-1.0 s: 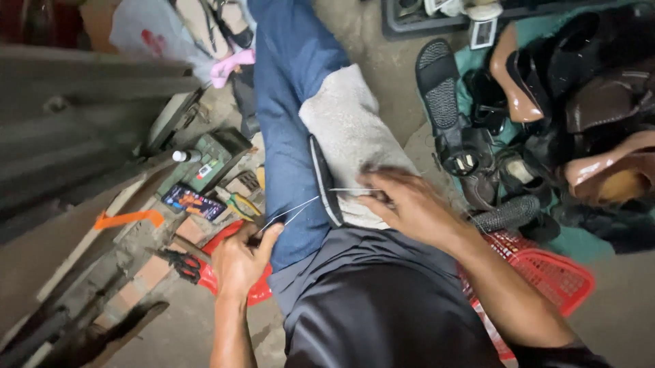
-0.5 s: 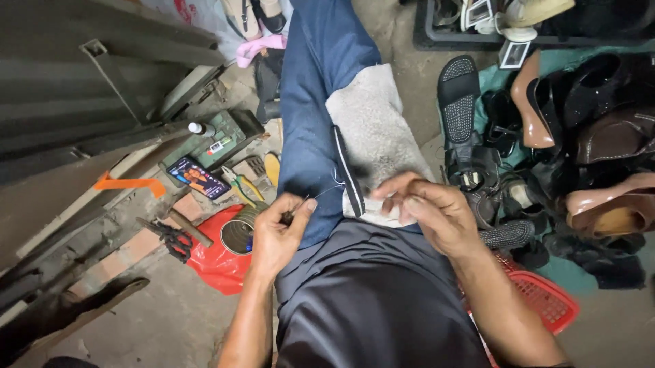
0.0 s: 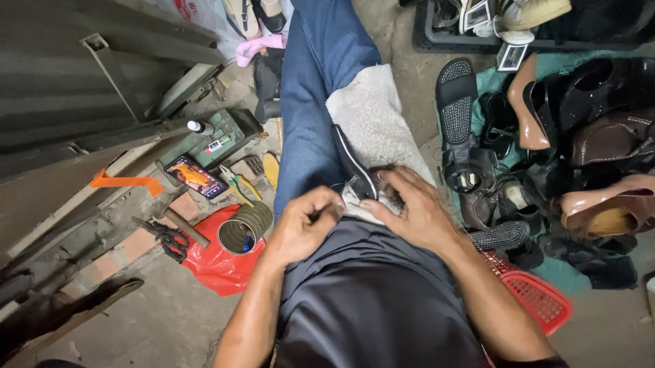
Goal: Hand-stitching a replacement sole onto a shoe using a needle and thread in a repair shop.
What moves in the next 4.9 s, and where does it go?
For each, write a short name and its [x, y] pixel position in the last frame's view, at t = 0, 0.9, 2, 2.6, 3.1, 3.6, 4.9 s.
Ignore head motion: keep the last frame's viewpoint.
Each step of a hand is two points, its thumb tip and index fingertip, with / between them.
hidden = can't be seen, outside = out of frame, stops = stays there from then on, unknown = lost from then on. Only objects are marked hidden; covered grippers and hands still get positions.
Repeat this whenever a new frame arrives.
black shoe sole with white stitching: [354, 166] [360, 165] [351, 167] [359, 162] [375, 160] [380, 159] [371, 164]
stitching awl: [319, 213] [273, 235] [329, 202] [351, 193] [371, 185] [390, 178] [375, 185]
white thread: [342, 185] [324, 197] [341, 187] [299, 208] [299, 208] [299, 208] hidden
left hand: [337, 213]/[343, 206] [286, 241]/[289, 230] [338, 207]/[335, 191] [356, 202]/[367, 186] [364, 200]/[372, 181] [378, 200]/[393, 183] [352, 205]/[378, 188]
right hand: [366, 204]/[377, 179] [376, 204]/[396, 194] [376, 184]/[372, 172] [380, 206]/[397, 194] [402, 184]/[414, 195] [419, 184]/[417, 189] [391, 196]/[405, 194]

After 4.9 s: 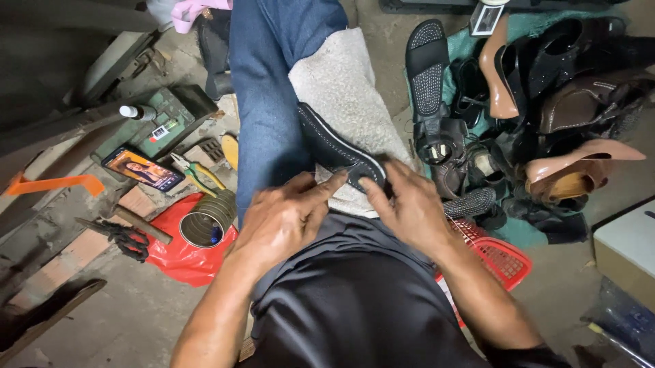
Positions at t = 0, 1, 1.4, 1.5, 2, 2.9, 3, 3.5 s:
black shoe sole with white stitching: [338, 149] [325, 161] [325, 164] [324, 163] [313, 158] [311, 152] [313, 153] [319, 153]
stitching awl: [343, 174] hidden hidden hidden [263, 206] [287, 209] [287, 207] [286, 201]
white thread: hidden [330, 179] [329, 176] [330, 178] [293, 180] [301, 176] [281, 184] [312, 171]
left hand: [320, 197]/[347, 177] [317, 186]/[318, 185] [325, 189]/[318, 188] [325, 192]/[315, 188] [286, 208]/[263, 218] [308, 199]/[309, 206] [320, 207]/[317, 223] [297, 192]/[295, 208]
right hand: [362, 183]/[375, 179] [355, 186]/[348, 187] [348, 174]/[334, 163] [347, 180]/[330, 161] [360, 183]/[349, 196] [326, 196]/[336, 168] [329, 191]/[340, 184] [400, 165]/[411, 197]

